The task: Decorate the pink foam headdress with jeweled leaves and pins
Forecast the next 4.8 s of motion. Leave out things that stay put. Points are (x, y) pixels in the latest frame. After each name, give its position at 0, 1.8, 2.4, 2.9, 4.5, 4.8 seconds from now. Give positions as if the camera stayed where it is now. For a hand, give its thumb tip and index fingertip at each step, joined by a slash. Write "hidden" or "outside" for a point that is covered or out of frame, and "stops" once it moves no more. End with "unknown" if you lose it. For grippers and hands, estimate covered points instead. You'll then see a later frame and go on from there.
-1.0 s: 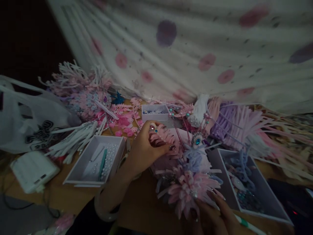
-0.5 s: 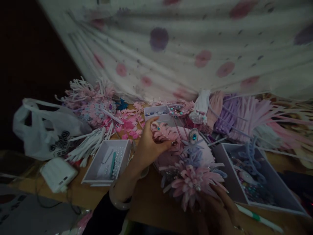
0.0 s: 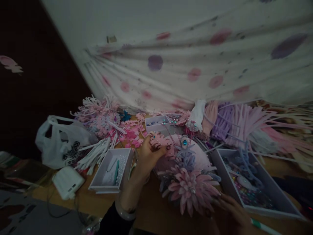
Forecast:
left hand: (169, 146)/(159, 136) (161, 147)/(151, 137) (174, 151)/(162, 145) (172, 152)/(163, 146) (169, 152)/(161, 148) (166, 153)/(162, 147)

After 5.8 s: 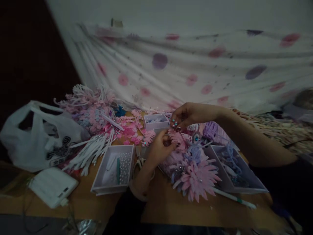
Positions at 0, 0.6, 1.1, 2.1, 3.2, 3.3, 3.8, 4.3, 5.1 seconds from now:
beaded wire pin: (175, 123) (179, 120) (175, 122) (178, 126) (182, 126) (181, 125) (183, 124) (185, 127) (178, 129)
left hand: (178, 144)/(174, 132) (176, 138)/(167, 122) (175, 123)/(174, 123) (174, 126)/(179, 124) (178, 127)/(184, 124) (178, 126)/(183, 123) (182, 125)/(187, 124) (182, 131)/(186, 129) (174, 129)/(178, 128)
right hand: (176, 129)/(174, 128) (180, 120)/(176, 118) (182, 127)/(180, 129) (188, 127)/(182, 131) (189, 129)/(183, 132) (190, 129)/(184, 132) (188, 131)/(182, 133) (191, 129)/(183, 132) (186, 131)/(180, 132)

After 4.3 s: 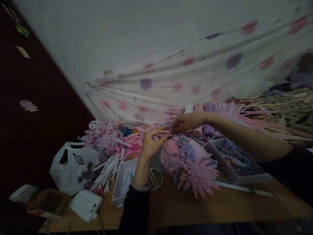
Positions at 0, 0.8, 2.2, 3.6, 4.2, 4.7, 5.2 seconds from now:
beaded wire pin: (171, 132) (166, 135) (168, 140) (166, 142) (160, 141) (155, 142) (162, 127)
left hand: (168, 136)/(170, 134) (163, 136)/(166, 134) (168, 146)/(167, 138) (167, 152)/(165, 149) (164, 150)/(161, 150) (154, 147)/(153, 145) (153, 143)/(151, 139)
right hand: (177, 133)/(174, 136) (173, 135)/(170, 137) (170, 137)/(173, 140) (171, 141)/(173, 142) (167, 141)/(165, 143) (160, 141)/(160, 143) (165, 125)/(166, 129)

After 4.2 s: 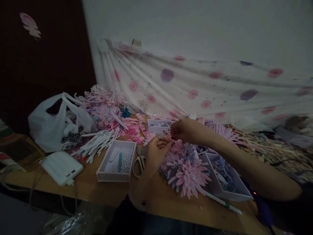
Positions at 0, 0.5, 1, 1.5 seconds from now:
beaded wire pin: (170, 134) (165, 133) (179, 122) (194, 125)
left hand: (171, 144)/(168, 143) (163, 137)/(161, 136) (162, 133)/(161, 128) (170, 122)/(170, 121)
right hand: (176, 137)/(174, 138) (170, 134)/(169, 136) (183, 121)/(181, 125) (200, 123)/(196, 124)

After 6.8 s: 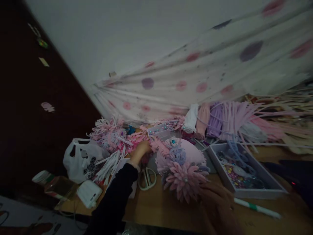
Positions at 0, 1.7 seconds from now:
pink jeweled leaf: (148, 145) (214, 149)
left hand: (155, 148)/(154, 146) (171, 186)/(165, 180)
right hand: (203, 199)/(199, 192) (209, 152)/(212, 152)

